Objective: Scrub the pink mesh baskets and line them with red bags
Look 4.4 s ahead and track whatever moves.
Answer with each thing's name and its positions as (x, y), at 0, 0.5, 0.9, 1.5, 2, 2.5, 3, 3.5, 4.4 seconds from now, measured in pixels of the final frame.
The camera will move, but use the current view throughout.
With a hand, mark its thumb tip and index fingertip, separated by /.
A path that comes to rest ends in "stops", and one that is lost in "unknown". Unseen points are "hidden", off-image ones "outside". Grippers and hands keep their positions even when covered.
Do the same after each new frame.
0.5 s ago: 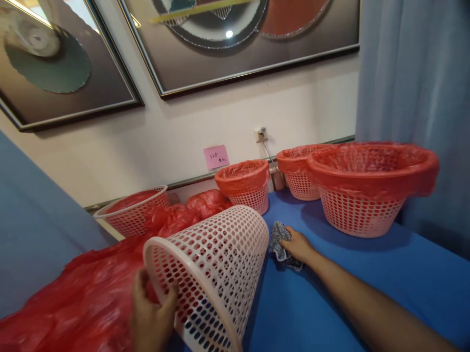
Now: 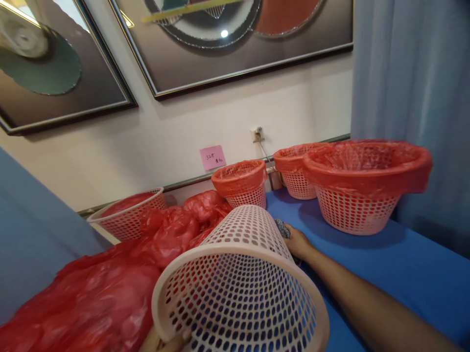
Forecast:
pink mesh basket: (241, 284) (209, 263) (234, 243) (245, 227) (244, 229) (247, 232) (246, 233) (246, 221) (243, 230)
gray scrubbing cloth: (286, 234) (292, 224) (278, 228) (260, 271) (265, 261) (280, 228) (269, 273) (280, 245) (275, 272)
left hand: (193, 318)/(190, 293) (176, 308)/(169, 289) (219, 290)/(196, 274) (248, 281)/(250, 279) (254, 281)/(254, 282) (260, 292)/(267, 288) (249, 287)/(256, 284) (265, 296)/(267, 292) (253, 286)/(258, 285)

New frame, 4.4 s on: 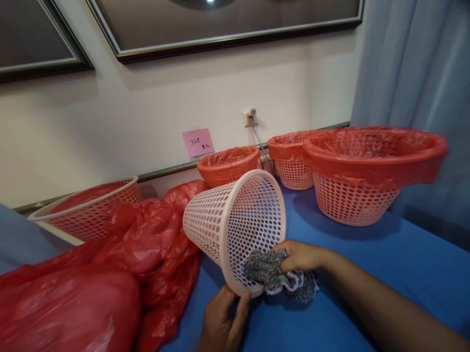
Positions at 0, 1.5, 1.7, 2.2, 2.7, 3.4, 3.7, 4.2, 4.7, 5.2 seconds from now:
gray scrubbing cloth: (270, 271) (277, 222) (281, 223) (270, 244) (271, 272) (269, 267) (282, 215) (267, 251) (269, 269) (281, 217)
left hand: (249, 294)/(254, 291) (250, 293)/(253, 293) (253, 294)/(256, 294) (257, 290)/(259, 297) (251, 291)/(254, 295) (262, 292)/(264, 296) (254, 291)/(253, 306) (247, 289)/(248, 300) (261, 295)/(265, 290) (254, 290)/(254, 298)
right hand: (281, 272)/(276, 270) (291, 228)/(281, 218) (294, 227)/(288, 220) (283, 244)/(274, 238) (280, 276)/(273, 274) (278, 270)/(274, 270) (293, 218)/(286, 206) (280, 250)/(270, 243) (278, 271)/(274, 270) (292, 225)/(285, 217)

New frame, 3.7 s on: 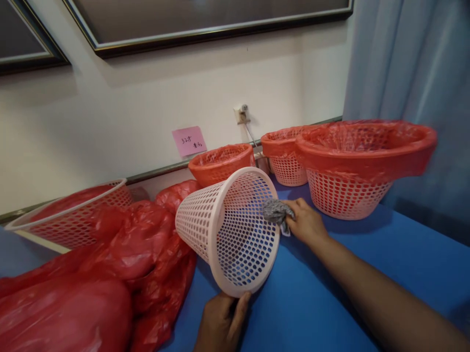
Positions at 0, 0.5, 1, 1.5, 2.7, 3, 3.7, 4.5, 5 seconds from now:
gray scrubbing cloth: (276, 213) (262, 250) (264, 269) (275, 215) (272, 214) (264, 265) (263, 268) (269, 218) (266, 231)
left hand: (248, 293)/(247, 308) (241, 292)/(243, 302) (255, 296)/(260, 290) (248, 292)/(249, 300) (247, 293)/(246, 307) (247, 294)/(249, 294) (243, 295)/(245, 296) (242, 296)/(245, 303) (256, 299)/(259, 295)
right hand: (287, 216)/(280, 204) (275, 249)/(265, 243) (273, 270)/(269, 270) (287, 223)/(279, 215) (282, 222)/(275, 210) (274, 266)/(269, 265) (270, 273)/(267, 271) (282, 226)/(273, 217) unknown

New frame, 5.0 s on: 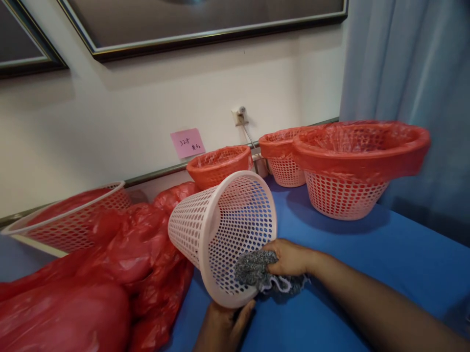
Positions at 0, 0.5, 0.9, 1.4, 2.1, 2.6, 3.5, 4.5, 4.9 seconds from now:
gray scrubbing cloth: (264, 232) (260, 248) (269, 222) (259, 269) (263, 254) (258, 269) (279, 204) (195, 280) (174, 306)
left hand: (254, 302)/(258, 297) (238, 301)/(242, 306) (233, 303)/(239, 305) (254, 298)/(258, 288) (235, 298)/(240, 302) (246, 303)/(247, 291) (239, 310)/(245, 310) (229, 304)/(225, 296) (233, 309)/(229, 302)

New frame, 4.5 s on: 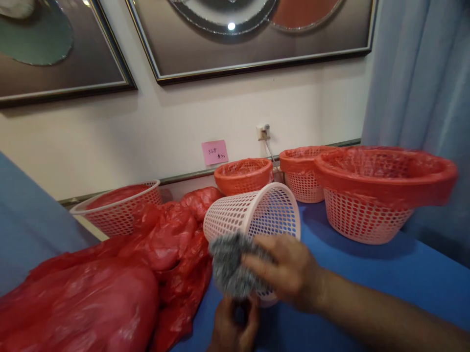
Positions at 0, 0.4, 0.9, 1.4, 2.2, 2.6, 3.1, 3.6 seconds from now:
pink mesh basket: (251, 227) (246, 228) (244, 243) (242, 241) (240, 231) (239, 232) (238, 233) (239, 247)
gray scrubbing cloth: (235, 264) (222, 280) (262, 190) (299, 252) (240, 246) (233, 309) (240, 242) (261, 188)
left hand: (252, 298)/(248, 291) (253, 305)/(250, 297) (253, 306)/(252, 313) (253, 302)/(252, 309) (261, 315)/(259, 304) unknown
right hand: (260, 263)/(244, 254) (249, 271)/(231, 260) (274, 204)/(262, 186) (297, 243)/(292, 245) (258, 262)/(245, 234) (257, 326)/(236, 305) (258, 258)/(238, 237) (271, 196)/(263, 183)

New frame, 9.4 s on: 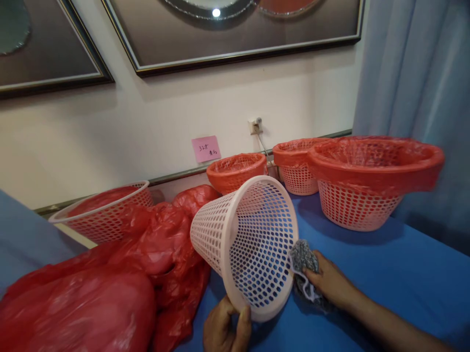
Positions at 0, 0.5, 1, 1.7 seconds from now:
gray scrubbing cloth: hidden (266, 305) (239, 266) (292, 245)

